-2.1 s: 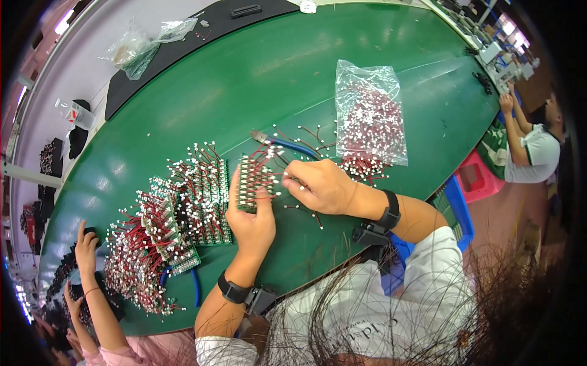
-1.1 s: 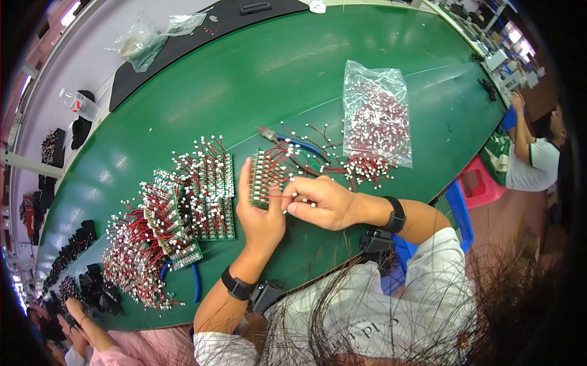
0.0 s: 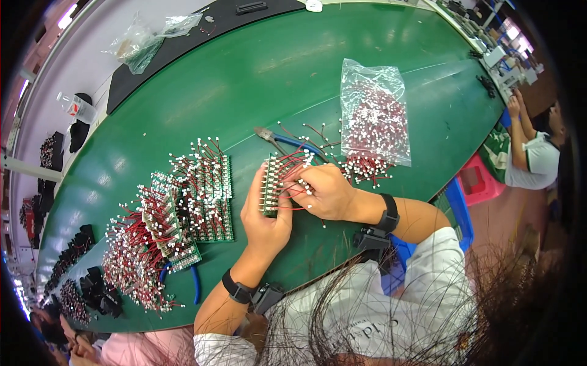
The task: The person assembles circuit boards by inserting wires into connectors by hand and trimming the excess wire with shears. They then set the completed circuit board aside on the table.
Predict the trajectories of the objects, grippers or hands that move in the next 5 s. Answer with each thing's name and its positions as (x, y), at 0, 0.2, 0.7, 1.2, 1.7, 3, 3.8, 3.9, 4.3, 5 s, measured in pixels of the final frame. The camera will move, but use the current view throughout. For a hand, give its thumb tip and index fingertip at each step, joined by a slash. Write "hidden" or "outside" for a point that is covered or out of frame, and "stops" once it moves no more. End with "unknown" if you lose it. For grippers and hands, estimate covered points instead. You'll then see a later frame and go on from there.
green circuit board panel with red wires: (271, 186) (274, 187) (275, 188) (277, 188) (277, 187) (249, 177) (256, 175) (260, 175) (258, 176) (274, 180)
small bunch of red wires with white plugs: (302, 187) (304, 189) (305, 191) (307, 189) hidden (300, 175) (285, 191) (284, 193) (284, 185) (299, 190)
left hand: (284, 191)/(263, 165) (288, 194)/(266, 166) (291, 196)/(268, 166) (289, 197)/(269, 165) (290, 198)/(270, 165) (263, 181)/(240, 160) (270, 182)/(248, 158) (273, 182)/(251, 157) (272, 182)/(250, 160) (285, 194)/(273, 165)
right hand: (290, 190)/(289, 183) (291, 194)/(289, 185) (290, 198)/(291, 187) (290, 194)/(288, 193) (289, 195)/(291, 192) (298, 185)/(295, 176) (288, 206)/(286, 197) (287, 204)/(287, 196) (290, 193)/(288, 185) (288, 194)/(287, 186)

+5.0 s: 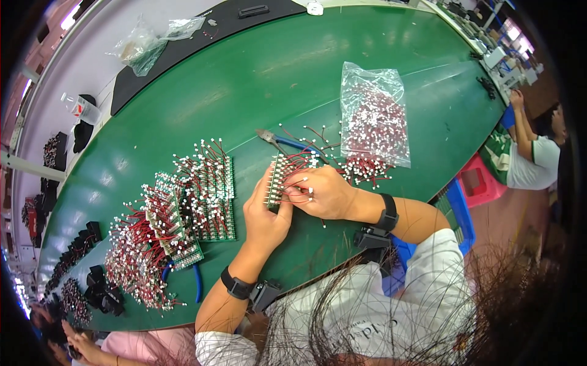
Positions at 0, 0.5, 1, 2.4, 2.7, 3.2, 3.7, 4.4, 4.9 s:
green circuit board panel with red wires: (275, 181) (277, 181) (277, 182) (278, 184) (279, 184) (247, 173) (252, 171) (275, 177) (278, 177)
small bunch of red wires with white plugs: (300, 190) (301, 195) (301, 197) (299, 194) (299, 194) (293, 169) (284, 199) (298, 189) (298, 194)
left hand: (286, 195)/(274, 166) (287, 197)/(276, 167) (287, 197)/(276, 168) (286, 199)/(275, 167) (287, 197)/(276, 167) (261, 180)/(243, 164) (264, 179)/(244, 163) (290, 191)/(271, 164) (294, 193)/(273, 163)
right hand: (289, 195)/(288, 186) (289, 196)/(294, 190) (290, 199)/(293, 191) (290, 194)/(291, 188) (289, 193)/(291, 187) (300, 175)/(287, 162) (289, 201)/(286, 194) (287, 194)/(290, 187) (288, 196)/(295, 192)

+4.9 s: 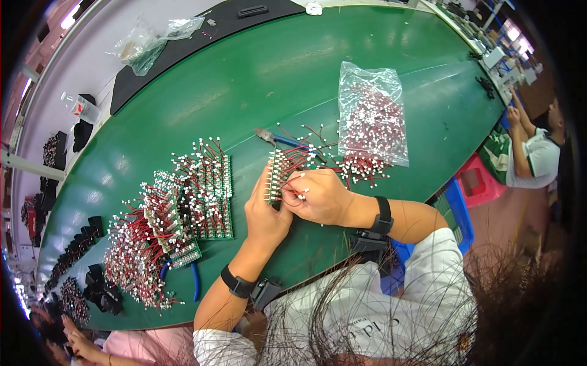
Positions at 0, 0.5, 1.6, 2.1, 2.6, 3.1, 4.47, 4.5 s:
green circuit board panel with red wires: (275, 176) (273, 178) (259, 165) (259, 164) (260, 164) (252, 167) stops
bunch of red and black wires with white plugs: hidden hidden hidden (354, 143) (355, 125) (313, 98) (292, 173) (292, 173)
left hand: (292, 192)/(271, 162) (285, 195)/(269, 164) (267, 178)/(255, 161) (267, 175)/(258, 162) (268, 176)/(260, 163) (261, 175)/(245, 159) (262, 177)/(251, 168) (263, 178)/(252, 169)
right hand: (286, 195)/(292, 191) (286, 194)/(294, 190) (369, 177)/(348, 161) (355, 156)/(353, 147) (357, 125)/(350, 132) (314, 97)/(304, 104) (293, 180)/(284, 171) (292, 182)/(284, 173)

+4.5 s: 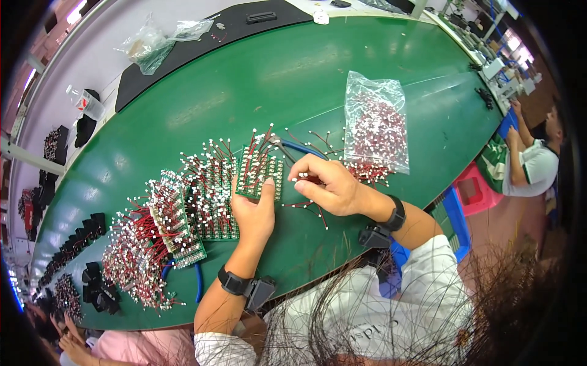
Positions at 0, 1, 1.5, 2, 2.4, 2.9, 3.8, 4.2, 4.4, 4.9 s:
green circuit board panel with red wires: (260, 174) (272, 176) (277, 179) (279, 179) (281, 180) (283, 181) (281, 178) (279, 176) (261, 172) (252, 170)
bunch of red and black wires with white plugs: (301, 177) (296, 189) (301, 194) (305, 197) (303, 199) (302, 201) (304, 197) (301, 195) (296, 187) (294, 192)
left hand: (270, 181)/(260, 172) (286, 189)/(266, 167) (296, 194)/(273, 167) (294, 195)/(273, 166) (292, 197)/(271, 166) (292, 199)/(274, 168) (286, 198)/(270, 169) (284, 195)/(270, 166) (269, 186)/(253, 167) (264, 179)/(259, 179)
right hand: (300, 185)/(293, 176) (292, 199)/(295, 193) (293, 201)/(293, 194) (294, 203)/(295, 196) (295, 205)/(295, 196) (294, 206)/(294, 195) (296, 200)/(293, 195) (290, 197)/(290, 191) (291, 196)/(291, 181) (293, 197)/(292, 187)

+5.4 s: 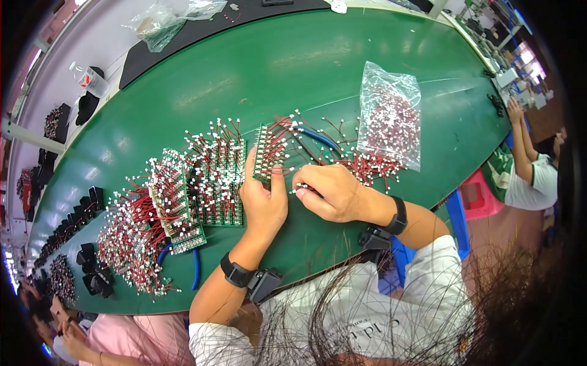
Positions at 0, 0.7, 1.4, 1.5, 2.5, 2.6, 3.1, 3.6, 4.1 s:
green circuit board panel with red wires: (269, 154) (285, 160) (290, 161) stops
left hand: (278, 167)/(256, 146) (294, 179)/(278, 147) (300, 185)/(279, 149) (300, 185)/(280, 148) (305, 183)/(284, 147) (303, 182)/(285, 148) stops

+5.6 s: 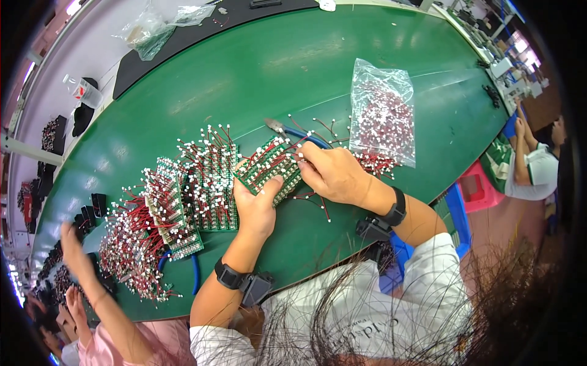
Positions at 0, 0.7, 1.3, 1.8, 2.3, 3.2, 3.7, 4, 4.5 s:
green circuit board panel with red wires: (270, 170) (271, 169) (272, 169) (272, 169) (273, 169) (277, 168) (281, 169) stops
bunch of red and black wires with white plugs: (301, 156) (302, 158) (309, 164) (305, 160) (310, 160) (310, 155) (312, 157) (313, 159) (311, 163)
left hand: (277, 177)/(261, 157) (279, 176)/(262, 158) (281, 176)/(264, 157) (281, 176)/(265, 159) (281, 176)/(264, 159) (284, 176)/(268, 159) (293, 181)/(271, 158) (294, 183)/(274, 157) (295, 187)/(276, 160)

